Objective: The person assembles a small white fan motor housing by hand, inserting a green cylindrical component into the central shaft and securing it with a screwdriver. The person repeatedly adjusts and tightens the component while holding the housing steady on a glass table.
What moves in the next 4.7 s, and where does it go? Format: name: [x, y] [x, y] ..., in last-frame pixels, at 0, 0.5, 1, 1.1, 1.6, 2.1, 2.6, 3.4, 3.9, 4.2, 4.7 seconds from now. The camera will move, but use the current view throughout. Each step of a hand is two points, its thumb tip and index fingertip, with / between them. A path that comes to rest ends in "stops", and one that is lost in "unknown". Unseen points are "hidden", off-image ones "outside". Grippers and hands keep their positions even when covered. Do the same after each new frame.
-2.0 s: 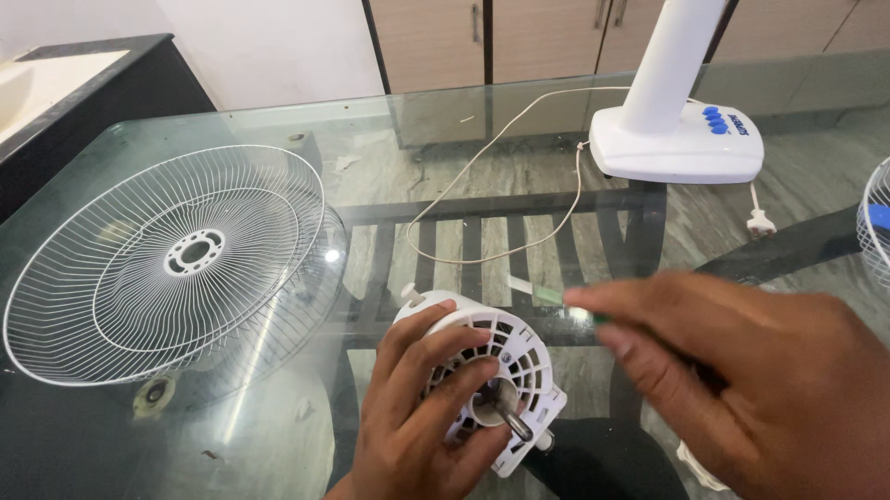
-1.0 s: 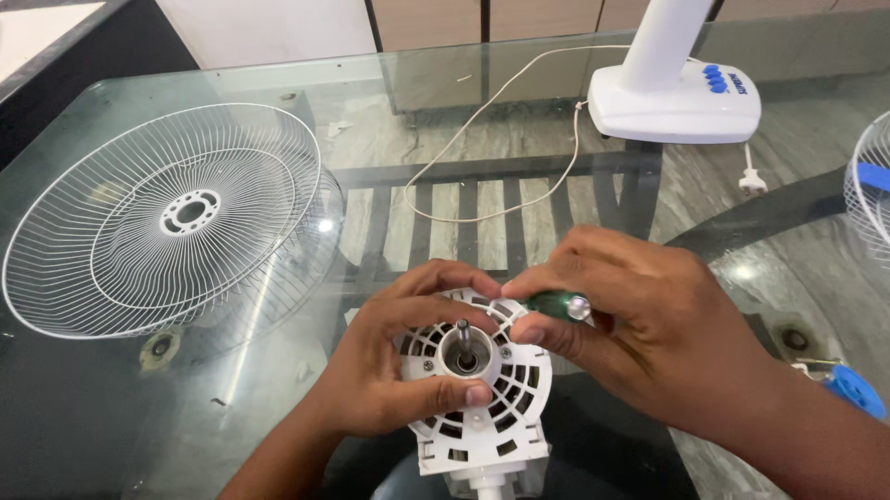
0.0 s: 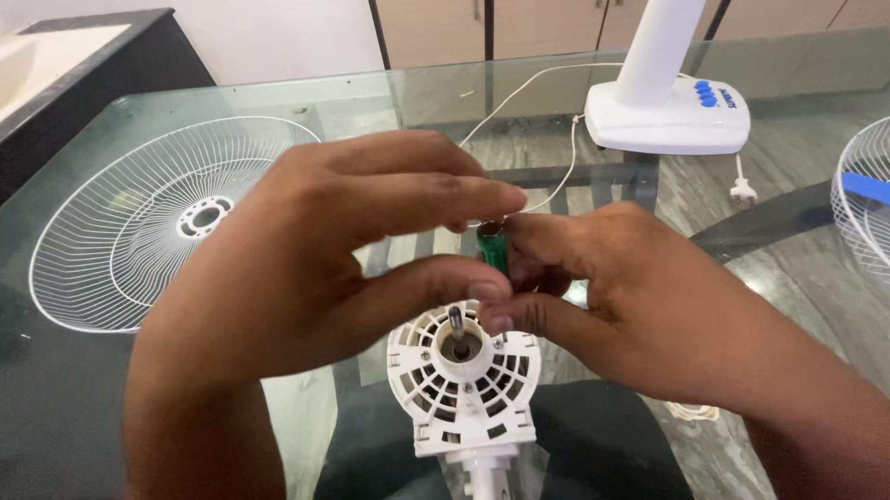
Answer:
green screwdriver: [494, 258] [478, 262] [492, 256] [494, 256] [485, 261] [497, 264] [498, 266] [497, 283] [504, 259] [491, 281] [492, 250]
left hand: [498, 295]/[516, 209] [491, 288]/[490, 235] [507, 286]/[493, 230] [507, 283]/[497, 229] [499, 297]/[502, 232] [503, 268]/[516, 230] [471, 253]/[520, 234] [473, 265]/[534, 276] [517, 294]/[521, 237] [498, 275]/[522, 256] [509, 277]/[510, 239]
right hand: [492, 314]/[504, 285] [503, 317]/[483, 289] [501, 311]/[477, 279] [505, 315]/[484, 282] [503, 315]/[483, 281] [486, 325]/[489, 307] [493, 308]/[493, 308] [500, 331]/[492, 307] [479, 321]/[468, 273] [501, 322]/[493, 299] [469, 316]/[479, 271]

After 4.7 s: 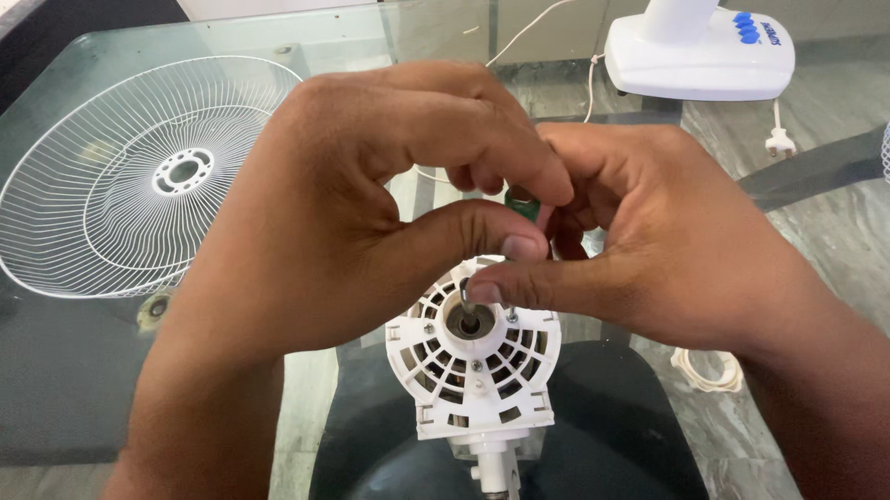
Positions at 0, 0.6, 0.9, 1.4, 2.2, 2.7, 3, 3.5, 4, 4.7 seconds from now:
green screwdriver: [520, 218] [525, 251] [523, 280] [534, 243] [496, 259] [495, 238] [510, 230] [490, 269] [503, 249] [506, 268]
left hand: [548, 252]/[552, 204] [484, 255]/[495, 158] [462, 359]/[487, 231] [454, 396]/[482, 318] [478, 364]/[485, 304] [462, 363]/[479, 299] [462, 363]/[475, 300] [466, 367]/[479, 298] [466, 366]/[479, 300] [472, 365]/[477, 288]
right hand: [488, 296]/[499, 243] [505, 312]/[501, 278] [491, 336]/[545, 294] [497, 314]/[472, 243] [454, 313]/[476, 223] [497, 243]/[430, 154] [486, 260]/[486, 191] [492, 279]/[466, 208] [467, 274]/[476, 224] [457, 297]/[531, 267]

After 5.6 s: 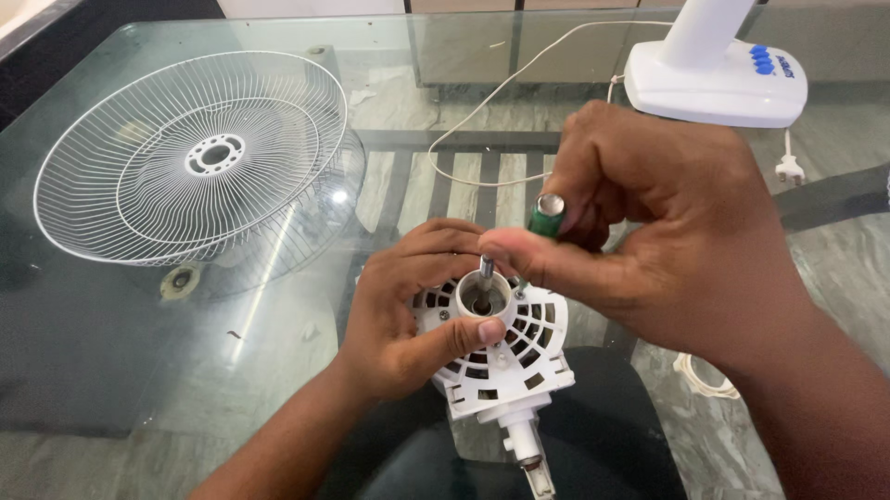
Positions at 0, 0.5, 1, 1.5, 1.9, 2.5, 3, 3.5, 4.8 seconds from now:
green screwdriver: [542, 229] [517, 233] [529, 220] [535, 238] [537, 244] [544, 242] [544, 245] [535, 210] [537, 253]
left hand: [496, 339]/[504, 276] [496, 336]/[501, 275] [498, 338]/[505, 279] [501, 338]/[505, 282] [503, 340]/[506, 285] [509, 341]/[508, 285] [505, 344]/[508, 285] [438, 290]/[502, 245] [391, 270]/[504, 255]
right hand: [504, 247]/[583, 227] [519, 239]/[497, 174] [535, 224]/[525, 170] [534, 253]/[525, 193] [559, 241]/[517, 201] [536, 272]/[532, 211] [550, 252]/[532, 198] [546, 229]/[526, 167] [533, 274]/[520, 205]

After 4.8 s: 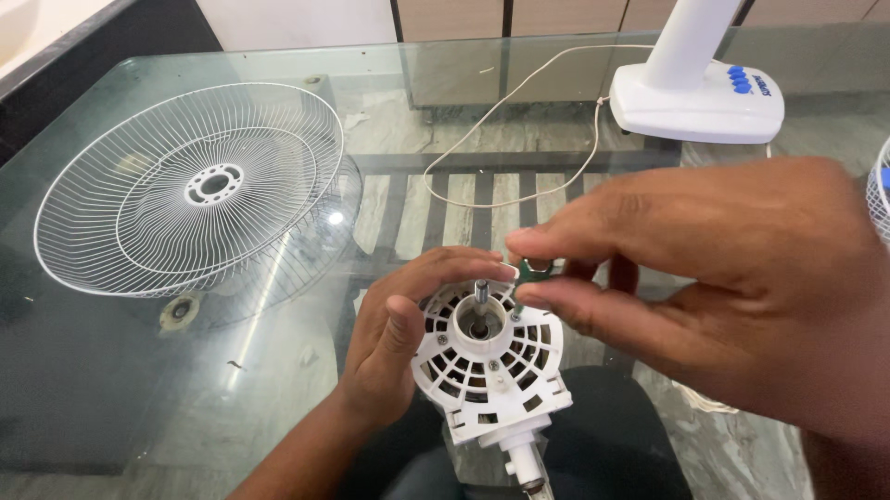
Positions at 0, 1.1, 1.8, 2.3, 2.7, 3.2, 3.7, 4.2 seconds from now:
white fan motor housing: [487, 351] [487, 352] [471, 345] [474, 349] [448, 344] [437, 383] [448, 381] [422, 372]
green screwdriver: [530, 276] [548, 249] [551, 242] [584, 241] [591, 261] [604, 367] [576, 386] [573, 395]
left hand: [389, 295]/[500, 275] [499, 350]/[504, 311] [441, 464]/[429, 249] [483, 454]/[447, 277] [444, 436]/[408, 274] [417, 439]/[452, 341] [442, 425]/[478, 348] [431, 428]/[493, 370]
right hand: [527, 296]/[512, 231] [540, 246]/[580, 219] [523, 276]/[538, 212] [549, 288]/[587, 235] [558, 302]/[610, 253] [605, 395]/[596, 355] [587, 398]/[578, 380] [582, 419]/[580, 390]

